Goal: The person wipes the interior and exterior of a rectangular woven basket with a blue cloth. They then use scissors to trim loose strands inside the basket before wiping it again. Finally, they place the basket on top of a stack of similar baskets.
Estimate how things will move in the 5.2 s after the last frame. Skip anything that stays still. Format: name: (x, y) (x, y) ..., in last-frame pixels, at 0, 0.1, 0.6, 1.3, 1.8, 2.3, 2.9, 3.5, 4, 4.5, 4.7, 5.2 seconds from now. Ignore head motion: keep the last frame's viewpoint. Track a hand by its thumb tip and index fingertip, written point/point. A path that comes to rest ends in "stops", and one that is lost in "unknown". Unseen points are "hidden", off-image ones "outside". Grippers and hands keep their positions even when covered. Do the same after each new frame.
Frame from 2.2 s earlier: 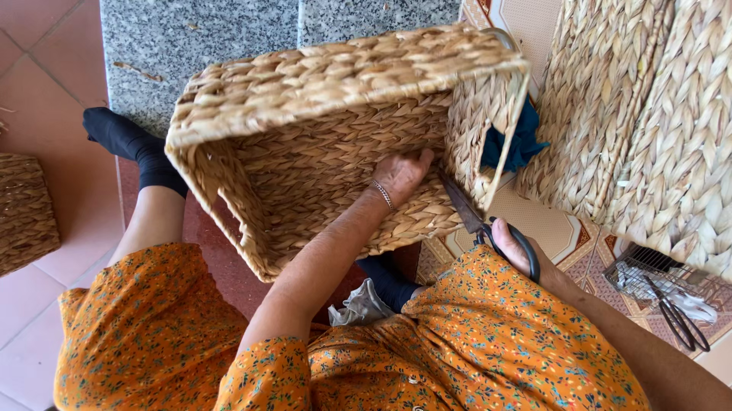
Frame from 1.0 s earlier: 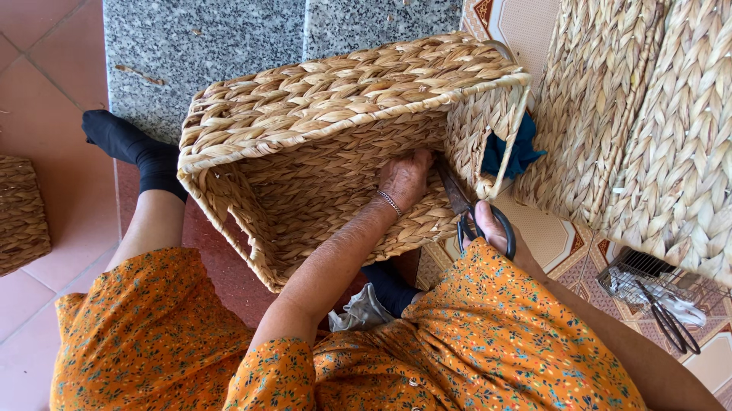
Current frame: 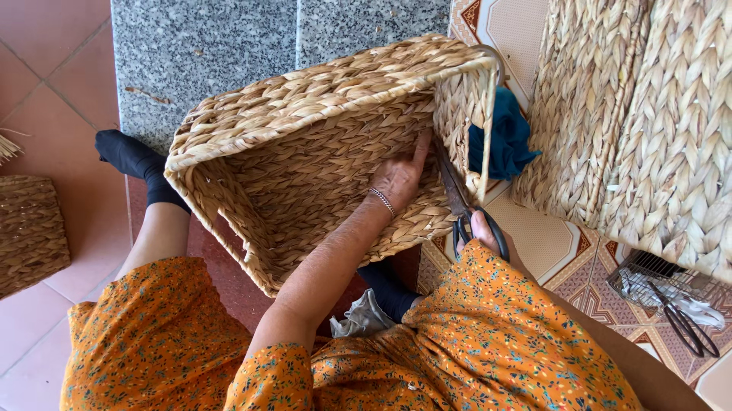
rectangular woven basket: (332, 160) (333, 162) (326, 167) (331, 164) (329, 163) (328, 164) (329, 164) (327, 162) (327, 161) (327, 160) (330, 161) (349, 135)
large black-handled scissors: (463, 209) (464, 211) (465, 216) (458, 206) (457, 206) (456, 204) (457, 221) (455, 207) (455, 203) (452, 196) (452, 209) (466, 190)
left hand: (407, 172)/(423, 128) (407, 169)/(423, 131) (415, 149)/(411, 144) (413, 148)/(412, 146) (412, 147)/(411, 143) (411, 148)/(410, 145) (407, 147)/(406, 142) (407, 148)/(405, 145) (402, 146)/(403, 143) (403, 147)/(402, 144) (401, 144)/(402, 141) (362, 175)/(357, 175)
right hand: (474, 210)/(458, 223) (477, 210)/(458, 221) (480, 207)/(451, 220) (477, 208)/(451, 214) (466, 210)/(458, 227) (459, 203)/(461, 236) (471, 220)/(462, 245) (478, 199)/(454, 224) (461, 203)/(462, 230) (453, 190)/(458, 226) (460, 209)/(462, 233) (469, 205)/(466, 209)

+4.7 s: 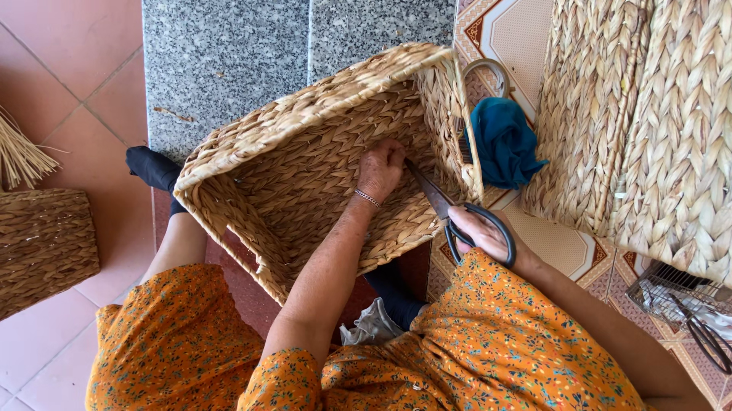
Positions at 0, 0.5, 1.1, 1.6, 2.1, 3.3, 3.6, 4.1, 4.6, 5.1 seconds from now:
rectangular woven basket: (332, 170) (345, 143) (350, 158) (352, 166) (355, 165) (358, 171) (391, 185) stops
large black-handled scissors: (448, 211) (460, 191) (450, 214) (431, 166) (433, 164) (417, 167) (403, 174) (401, 165) (402, 169) (394, 164)
left hand: (400, 152)/(400, 149) (359, 180)/(354, 181) (274, 230)/(241, 194) (275, 245)/(245, 195) (276, 245)/(244, 196) (277, 236)/(249, 191) (307, 235)/(270, 195) (309, 237)/(273, 191) stops
right hand: (456, 210)/(459, 234) (463, 205)/(461, 210) (448, 233)/(433, 199) (442, 191)/(436, 160) (443, 192)/(437, 163) (426, 186)/(416, 159) (413, 196)/(408, 169) (412, 187)/(407, 161) (411, 190)/(407, 164) (403, 184)/(397, 156)

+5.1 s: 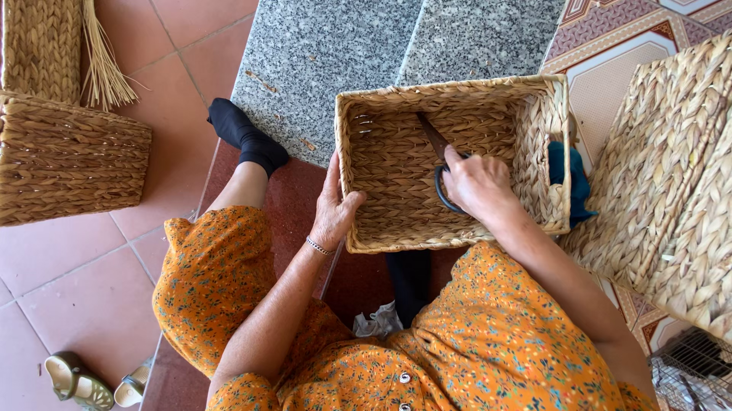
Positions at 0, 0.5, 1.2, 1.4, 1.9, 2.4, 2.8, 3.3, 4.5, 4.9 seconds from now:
large black-handled scissors: (447, 153) (459, 159) (462, 158) (461, 158) (461, 154) (457, 159) (452, 154) (437, 194) (406, 208) (411, 211)
left hand: (359, 196)/(337, 148) (359, 197)/(338, 148) (357, 195)/(336, 147) (359, 195)/(336, 147) (357, 195)/(336, 146) (355, 196)/(336, 148) (357, 194)/(334, 151) (350, 185)/(337, 157) (325, 181)/(334, 170) (327, 184)/(336, 177)
right hand: (452, 173)/(451, 147) (465, 182)/(468, 160) (466, 181)/(470, 160) (466, 180)/(469, 159) (463, 171)/(463, 151) (464, 181)/(466, 162) (457, 178)/(459, 158) (449, 215)/(443, 193) (422, 232)/(413, 205) (430, 230)/(424, 208)

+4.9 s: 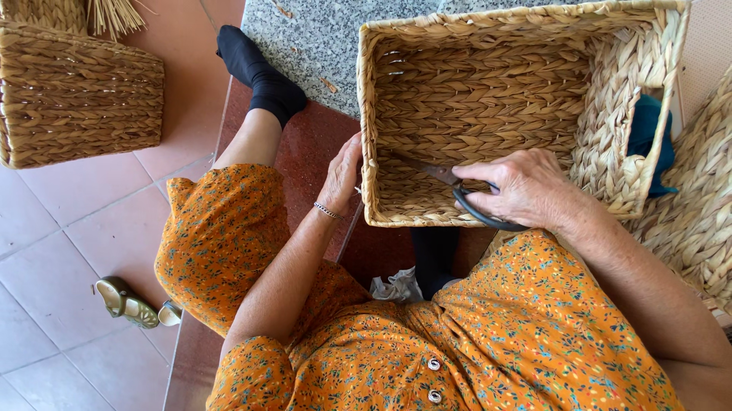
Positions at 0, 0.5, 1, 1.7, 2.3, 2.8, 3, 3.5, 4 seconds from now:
rectangular woven basket: (507, 116) (507, 116) (512, 115) (506, 112) (500, 118) (498, 123) (499, 124) (510, 125) (519, 125)
large black-handled scissors: (448, 176) (444, 175) (461, 187) (488, 158) (483, 167) (480, 170) (480, 174) (503, 154) (549, 126)
left hand: (355, 138)/(366, 131) (359, 139)/(367, 142) (358, 134)/(372, 136) (386, 153)/(396, 144) (394, 181)/(411, 160) (397, 179)/(410, 156) (396, 177)/(412, 153) (415, 141)/(412, 130) (389, 162)/(378, 114)
right hand: (468, 200)/(463, 174) (461, 198)/(455, 175) (476, 206)/(472, 187) (511, 187)/(494, 140) (513, 183)/(485, 147) (503, 183)/(488, 152) (507, 170)/(489, 154) (523, 175)/(520, 141) (556, 145)/(574, 115)

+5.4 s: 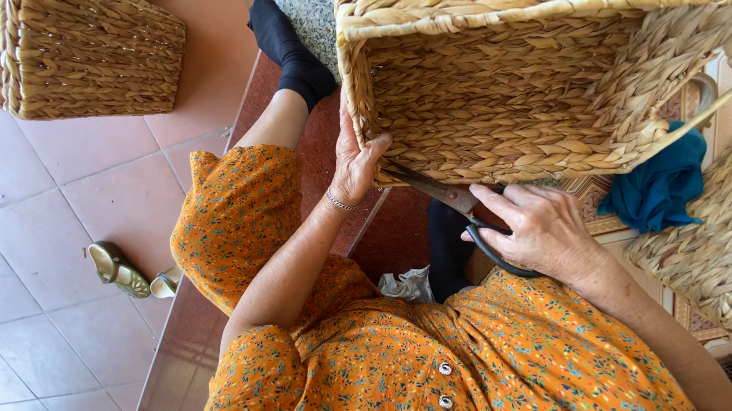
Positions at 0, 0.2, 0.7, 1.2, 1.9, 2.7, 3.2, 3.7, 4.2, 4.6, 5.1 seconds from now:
rectangular woven basket: (520, 86) (517, 85) (512, 76) (498, 64) (471, 58) (441, 54) (468, 49) (467, 44) (485, 65) (501, 94) (488, 105)
large black-handled scissors: (463, 202) (463, 201) (476, 222) (470, 225) (448, 227) (599, 180) (630, 166) (560, 172) (600, 133) stops
blue cloth: (657, 180) (657, 180) (657, 180) (657, 180) (657, 180) (657, 180) (657, 180) (657, 180) (654, 165) outside outside
left hand: (385, 139)/(349, 83) (386, 135)/(348, 83) (383, 125)/(352, 89) (381, 132)/(345, 100) (375, 129)/(334, 107) (347, 121)/(318, 90) (357, 98)/(348, 67) (357, 118)/(350, 70) (367, 139)/(343, 76) (392, 171)/(348, 120) (321, 169)/(341, 112)
right hand: (475, 233)/(475, 187) (466, 237)/(471, 191) (486, 233)/(462, 236) (481, 227)/(456, 242) (440, 243)/(444, 198) (565, 186)/(589, 153) (600, 175)/(598, 167) (554, 190)/(567, 172) (636, 167)/(675, 146) outside (694, 89)/outside

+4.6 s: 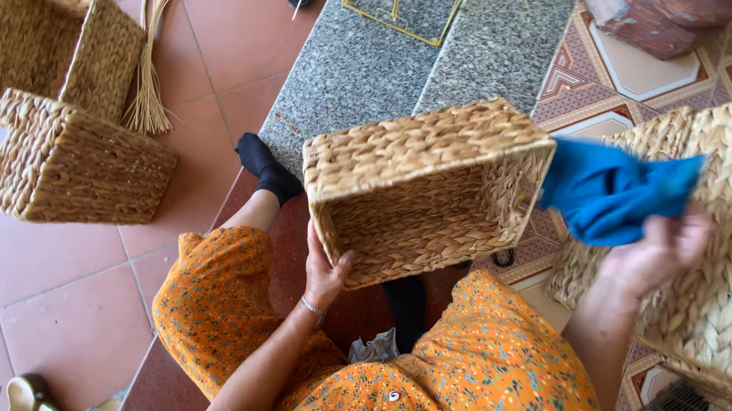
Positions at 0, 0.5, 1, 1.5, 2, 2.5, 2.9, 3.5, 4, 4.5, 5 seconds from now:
rectangular woven basket: (421, 192) (412, 200) (436, 153) (461, 141) (451, 148) (464, 137) (456, 137) (463, 139) (463, 127) (476, 132) outside
blue cloth: (615, 192) (513, 169) (544, 103) (395, 170) (489, 117) (478, 105) (531, 94) (510, 74) (504, 270) stops
left hand: (350, 253)/(313, 216) (295, 250)/(308, 210) (376, 217)/(325, 171) (398, 224)/(372, 174) (403, 226)/(346, 166) (411, 222)/(349, 160) (409, 219)/(343, 160) (405, 214)/(356, 157) (395, 186)/(344, 147) (409, 195)/(366, 140) (497, 172)/(497, 76)
right hand: (655, 201)/(679, 199) (515, 177)/(535, 126) (562, 109)/(570, 63) (390, 217)/(364, 189) (510, 122)/(511, 88) (476, 138)/(468, 135) (481, 129)/(470, 126) (524, 100)/(538, 87) (531, 267)/(532, 250) (603, 105)/(588, 107) outside

